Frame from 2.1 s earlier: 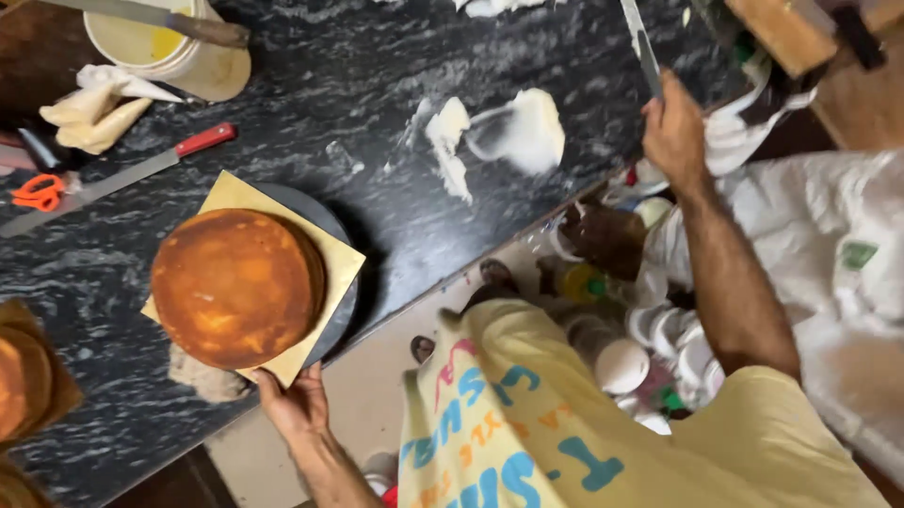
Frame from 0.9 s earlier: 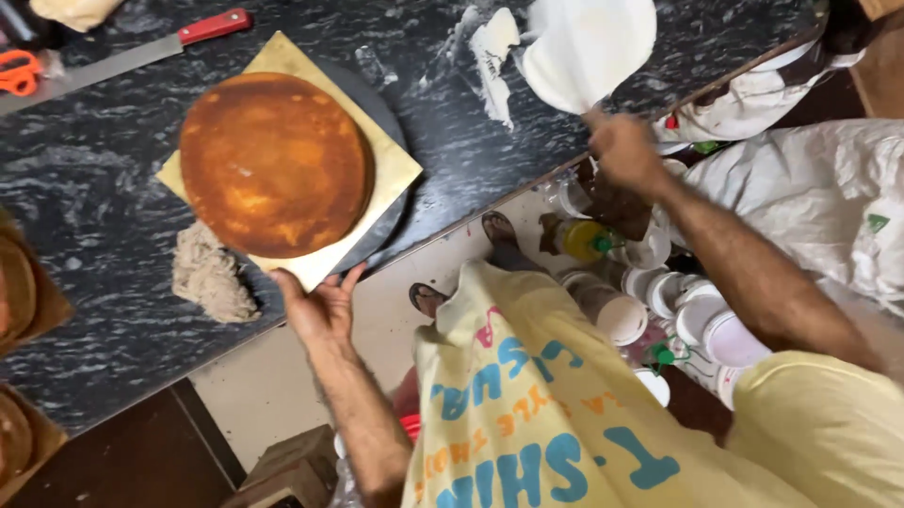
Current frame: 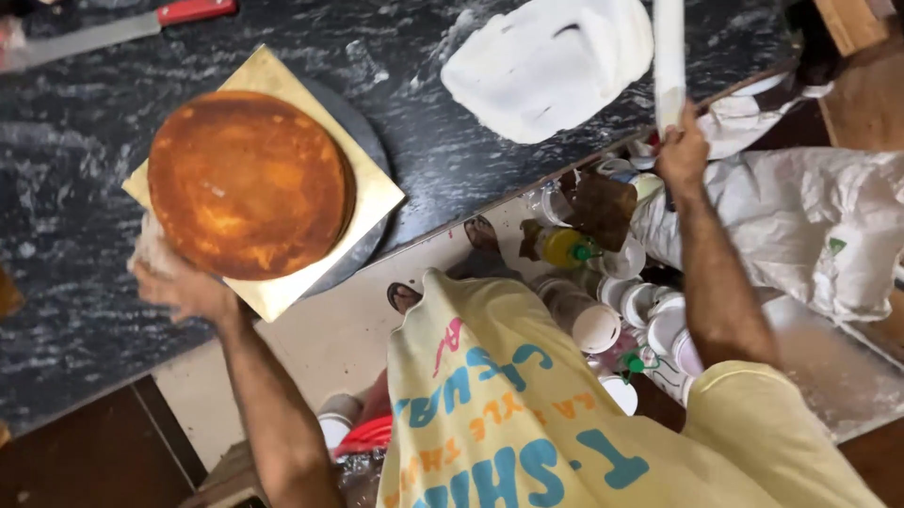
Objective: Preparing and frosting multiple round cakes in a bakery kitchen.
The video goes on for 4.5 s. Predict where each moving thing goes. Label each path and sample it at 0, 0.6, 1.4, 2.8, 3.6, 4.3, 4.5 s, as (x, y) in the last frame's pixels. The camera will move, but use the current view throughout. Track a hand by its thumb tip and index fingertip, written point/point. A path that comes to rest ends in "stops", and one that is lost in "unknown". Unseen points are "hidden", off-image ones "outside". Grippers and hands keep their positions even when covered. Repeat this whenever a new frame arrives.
round layered cake on gold board: (250, 185) (250, 185) (400, 125) (248, 278) (289, 250) (281, 252) (304, 215)
blue-handled icing spatula: (670, 92) (599, 132) (683, 79) (406, 175) (414, 192) (457, 107) (412, 176)
dark round cake turntable: (304, 189) (304, 189) (304, 189) (357, 166) (341, 174) (345, 164) (351, 153)
crumpled beige rag: (153, 251) (228, 210) (196, 226) stops
left hand: (188, 255)/(155, 246) (165, 226)/(206, 224) (285, 240)/(295, 212) (313, 245)/(299, 226) (403, 262)/(357, 224) (322, 225)/(326, 216) (378, 211)/(369, 200)
right hand: (667, 126)/(678, 95) (616, 151)/(618, 140) (690, 142)/(688, 111) (466, 201)/(440, 175) (471, 231)/(445, 200) (489, 152)/(465, 119) (461, 213)/(434, 176)

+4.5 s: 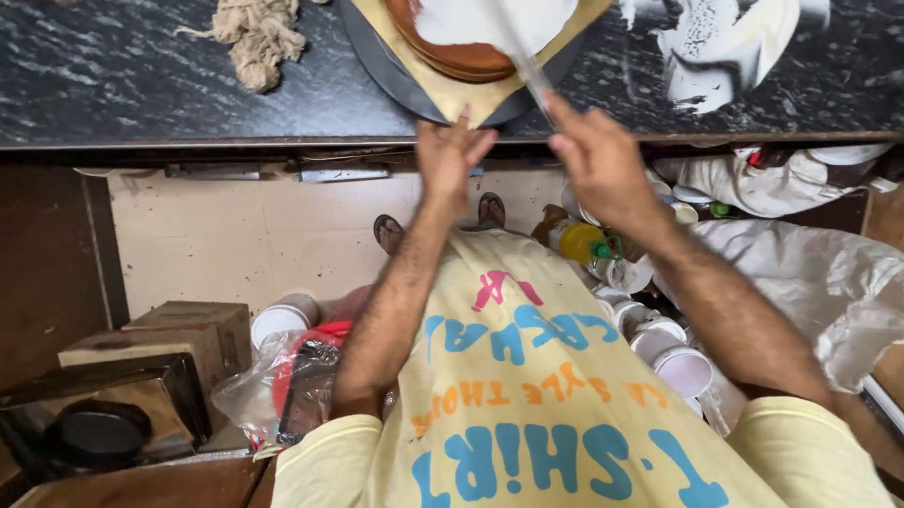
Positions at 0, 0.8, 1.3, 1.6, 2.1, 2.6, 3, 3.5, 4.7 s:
round layered cake on gold board: (483, 20) (453, 31) (465, 20) (458, 13) (456, 22) (474, 0) (469, 2) (479, 8) outside
blue-handled icing spatula: (534, 78) (579, 30) (582, 26) (575, 45) (496, 98) (621, 77) (473, 65) (559, 64) (432, 31)
dark round cake turntable: (459, 42) (461, 57) (447, 45) (453, 50) (465, 52) (446, 28) (449, 33) (452, 42) (372, 41)
left hand: (459, 111)/(446, 102) (379, 103)/(382, 101) (399, 93)/(383, 90) (454, 118)/(438, 111) (403, 126)/(397, 108) (369, 89)/(380, 83) (337, 31)/(353, 27) (454, 141)/(448, 131) (431, 130)/(449, 120)
right hand: (560, 136)/(554, 87) (589, 86)/(583, 43) (594, 80)/(588, 37) (567, 95)/(542, 48) (522, 145)/(511, 91) (622, 152)/(630, 112) (529, 112)/(509, 73) (584, 144)/(578, 95) (564, 7)/(464, 23)

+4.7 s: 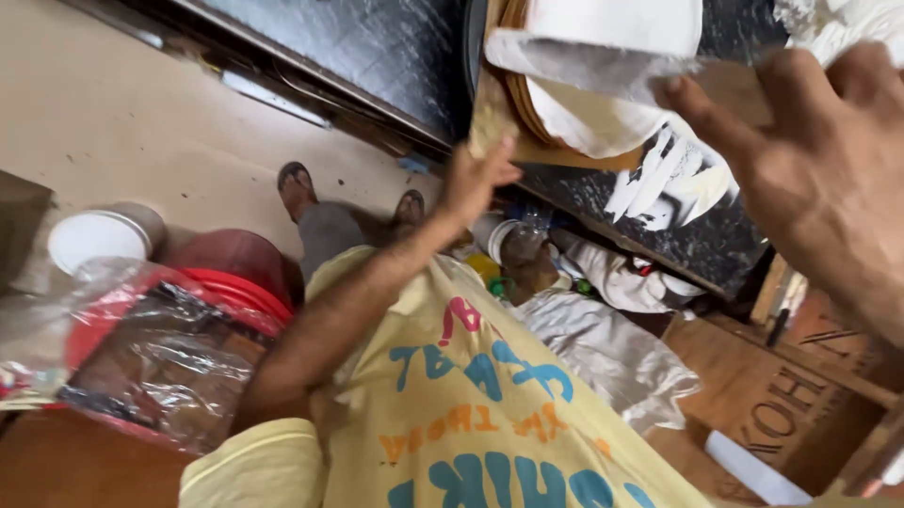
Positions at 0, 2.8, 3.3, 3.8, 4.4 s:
blue-handled icing spatula: (636, 73) hidden hidden (529, 371) (541, 306)
left hand: (504, 136)/(513, 133) outside outside outside outside

